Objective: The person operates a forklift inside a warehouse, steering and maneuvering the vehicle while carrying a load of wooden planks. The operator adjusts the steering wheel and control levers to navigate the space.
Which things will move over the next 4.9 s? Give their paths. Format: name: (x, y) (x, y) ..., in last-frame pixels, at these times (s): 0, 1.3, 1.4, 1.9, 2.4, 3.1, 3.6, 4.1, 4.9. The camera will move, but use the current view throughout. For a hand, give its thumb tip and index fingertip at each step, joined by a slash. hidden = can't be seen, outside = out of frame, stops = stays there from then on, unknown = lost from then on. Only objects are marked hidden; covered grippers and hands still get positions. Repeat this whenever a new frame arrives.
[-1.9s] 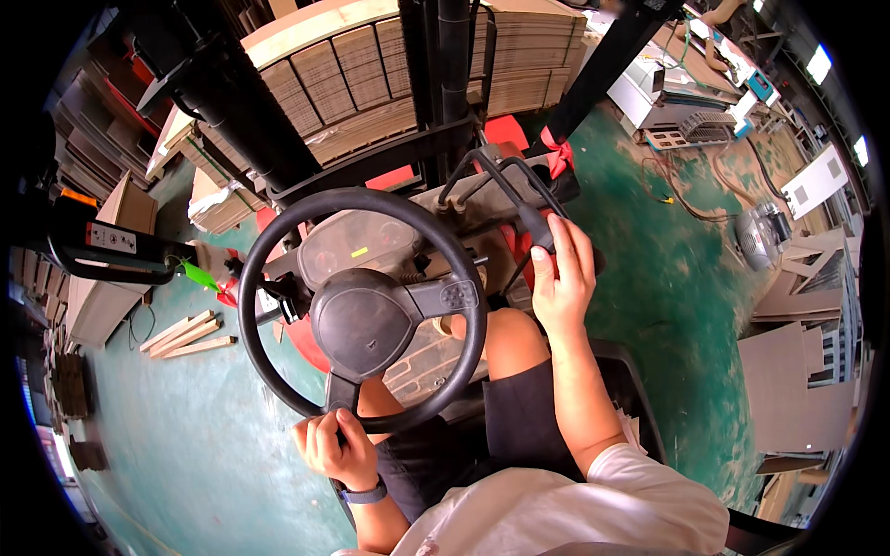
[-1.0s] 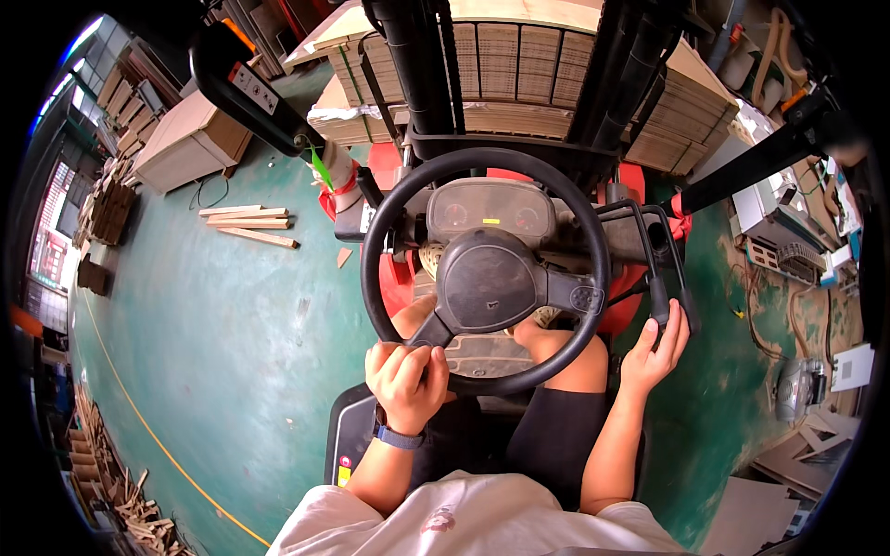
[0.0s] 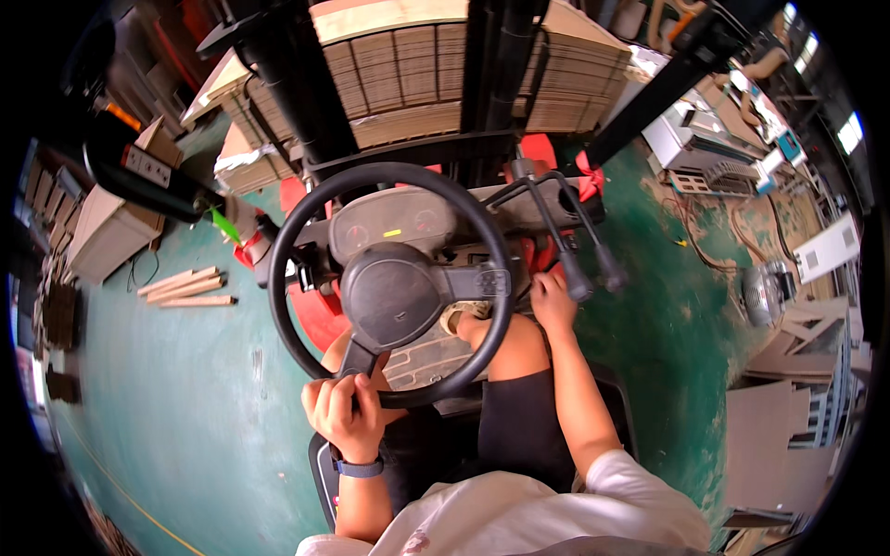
black hydraulic lift lever: (562, 250) (562, 250) (562, 250) (562, 250) (562, 250) (562, 250) (570, 253) (574, 285) (614, 263)
thin black gear shift lever: (528, 289) (524, 252) (516, 246) (514, 247) (512, 251) (542, 274) stops
left hand: (354, 374)/(357, 384) (283, 246)/(283, 258) (278, 261)/(278, 272) (287, 288)/(287, 302) (288, 296)/(289, 306) (286, 295)/(288, 304) (281, 305)/(284, 314) (278, 316)/(283, 323) (337, 364)/(294, 357)
right hand: (535, 280)/(537, 276) (533, 238)/(539, 232) (524, 246)/(528, 230) (527, 250)/(530, 226) (528, 250)/(530, 226) (535, 295)/(534, 288) (580, 309)/(590, 293) (577, 331)/(576, 325) (615, 304)/(634, 285)

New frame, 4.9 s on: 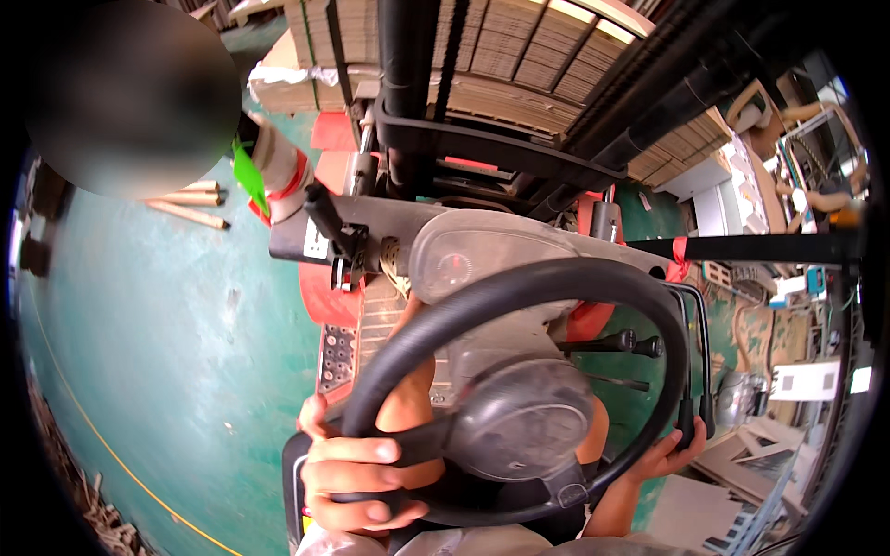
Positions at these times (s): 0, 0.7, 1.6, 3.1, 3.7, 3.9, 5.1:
black steering wheel: (515, 406) (471, 415) (515, 419) (497, 388) stops
black hydraulic lift lever: (687, 389) hidden (706, 384) (681, 392) (679, 391) (681, 391) (690, 395)
left hand: (428, 502)/(373, 504) (433, 527)/(422, 527) (438, 522)/(435, 537) (353, 451)/(355, 457) (354, 449)/(352, 453) (358, 450)/(354, 454) (351, 454)/(347, 458)
right hand: (680, 436)/(699, 422) (730, 381)/(735, 367) (701, 419)/(715, 407) (652, 431)/(676, 424) (652, 425)/(672, 422) (652, 424)/(675, 422) (658, 429)/(677, 418)

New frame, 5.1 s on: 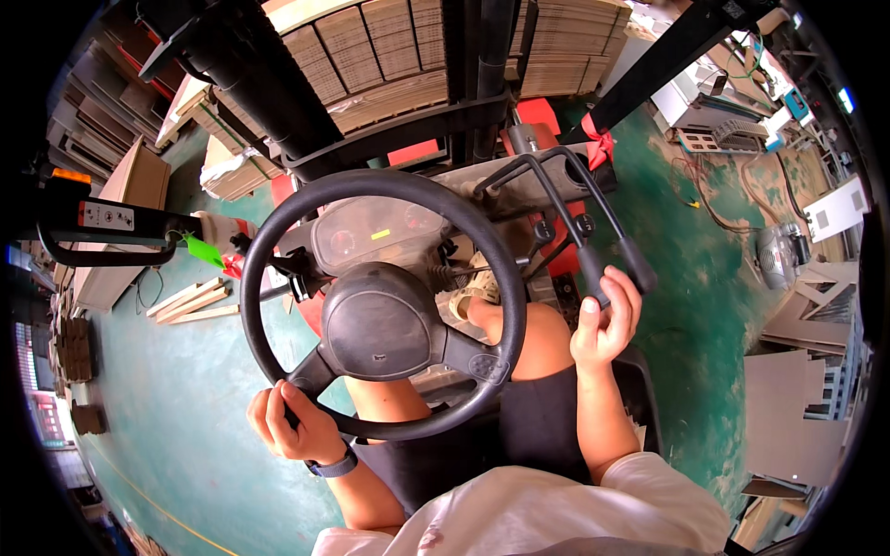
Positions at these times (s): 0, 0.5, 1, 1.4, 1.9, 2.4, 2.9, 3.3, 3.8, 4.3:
black hydraulic lift lever: (581, 245) (580, 291) (580, 292) (581, 268) (580, 251) stops
black hydraulic tilt lever: (623, 238) (623, 238) (623, 238) (623, 238) (623, 238) (623, 238) (615, 271) (620, 263) (619, 236) (620, 235)
thin black gear shift lever: (548, 260) (548, 260) (548, 260) (548, 260) (530, 257) (551, 276) stops
right hand: (587, 299)/(604, 278) (588, 348)/(596, 332) (585, 348)/(597, 328) (589, 332)/(602, 303) (527, 234)/(534, 224) (639, 283)/(639, 265) (631, 313)/(617, 316) (627, 298)/(618, 294) (630, 267)/(631, 256) (633, 263)/(632, 255)

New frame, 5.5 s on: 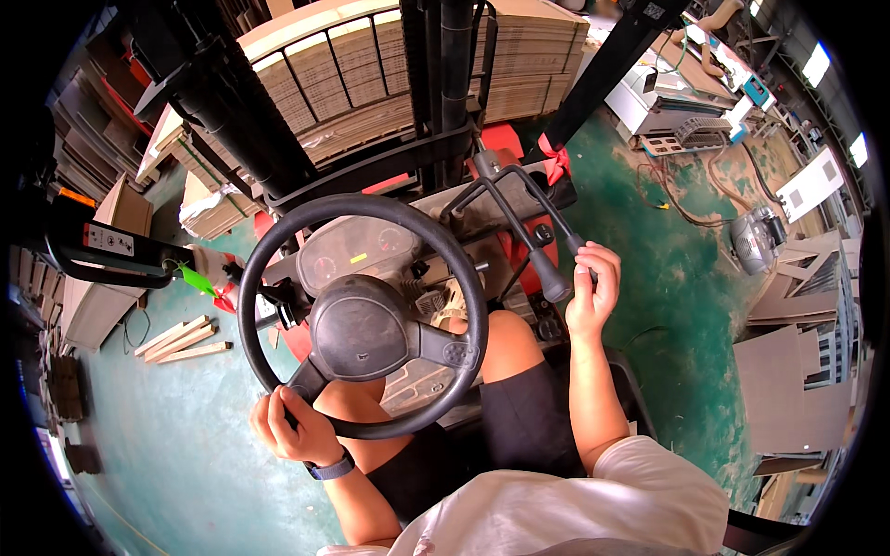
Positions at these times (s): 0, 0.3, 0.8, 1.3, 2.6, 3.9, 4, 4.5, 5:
black hydraulic lift lever: (534, 249) (534, 249) (534, 249) (534, 249) (523, 229) (520, 217) (521, 217) (528, 255) (528, 255)
thin black gear shift lever: (515, 277) (515, 277) (515, 277) (515, 277) (515, 277) (515, 277) (515, 277) (502, 297) (480, 270)
right hand: (579, 263)/(577, 259) (580, 263)/(578, 259) (582, 263)/(580, 259) (583, 264)/(581, 259) (544, 265)/(558, 241) (536, 256)/(551, 228) (535, 257)/(552, 230) (509, 296)/(510, 293) (491, 263)/(498, 242)

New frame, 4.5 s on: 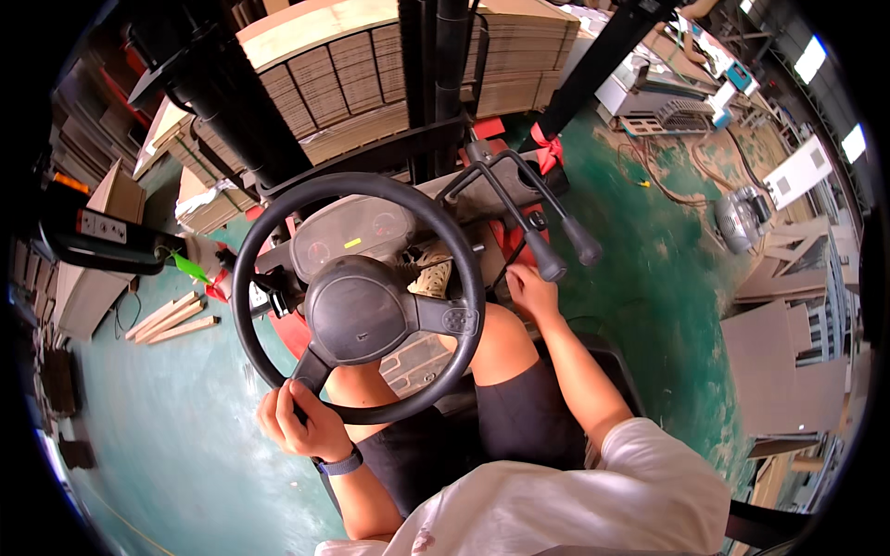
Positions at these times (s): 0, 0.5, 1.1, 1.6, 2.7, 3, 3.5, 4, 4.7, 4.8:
thin black gear shift lever: (502, 274) (479, 248) hidden hidden hidden hidden hidden hidden hidden hidden
left hand: (289, 383)/(287, 384) (265, 353)/(263, 353) (291, 162)/(282, 166) unknown
right hand: (509, 272)/(510, 270) (491, 241)/(497, 220) (543, 281)/(549, 262) (543, 282)/(547, 261) (551, 279)/(554, 257) (543, 286)/(549, 260) (541, 285)/(546, 258) (538, 286)/(544, 257) (542, 281)/(547, 253) (542, 280)/(547, 252)

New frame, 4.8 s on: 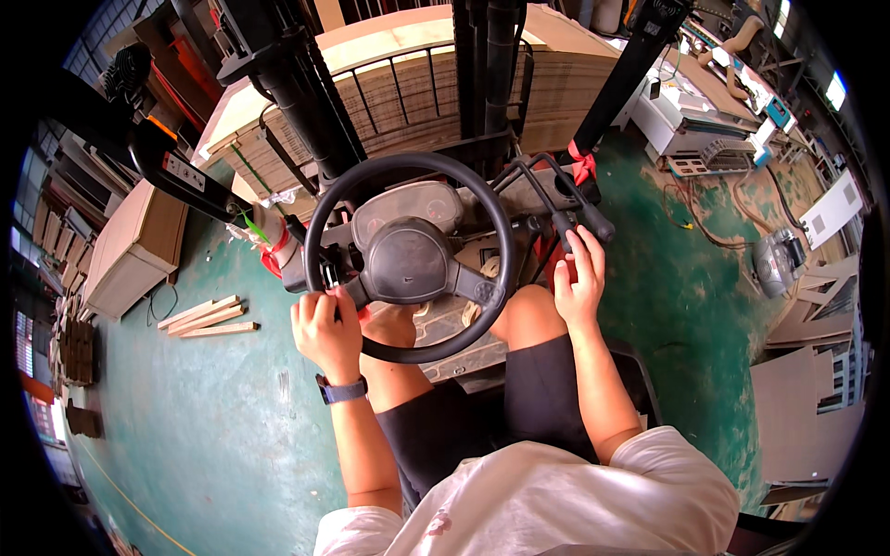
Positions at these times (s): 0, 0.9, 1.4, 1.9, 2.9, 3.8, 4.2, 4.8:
black steering wheel: (407, 260) (412, 261) (406, 274) (400, 279) (409, 270) (412, 255) stops
black hydraulic lift lever: (555, 211) (558, 252) (558, 257) (559, 259) (558, 260) (565, 260) (562, 261) (557, 264)
left hand: (337, 289)/(335, 308) (370, 331)/(374, 342) (342, 335)/(349, 346) (331, 336)/(336, 345) (340, 326)/(348, 337) (361, 320)/(364, 327) (360, 320)/(362, 330) (354, 315)/(355, 322)
right hand: (565, 261)/(568, 232) (563, 303)/(569, 281) (564, 305)/(569, 288) (563, 306)/(569, 289) (562, 302)/(569, 292) (573, 302)/(578, 296) (570, 304)/(575, 299) (559, 303)/(565, 298)

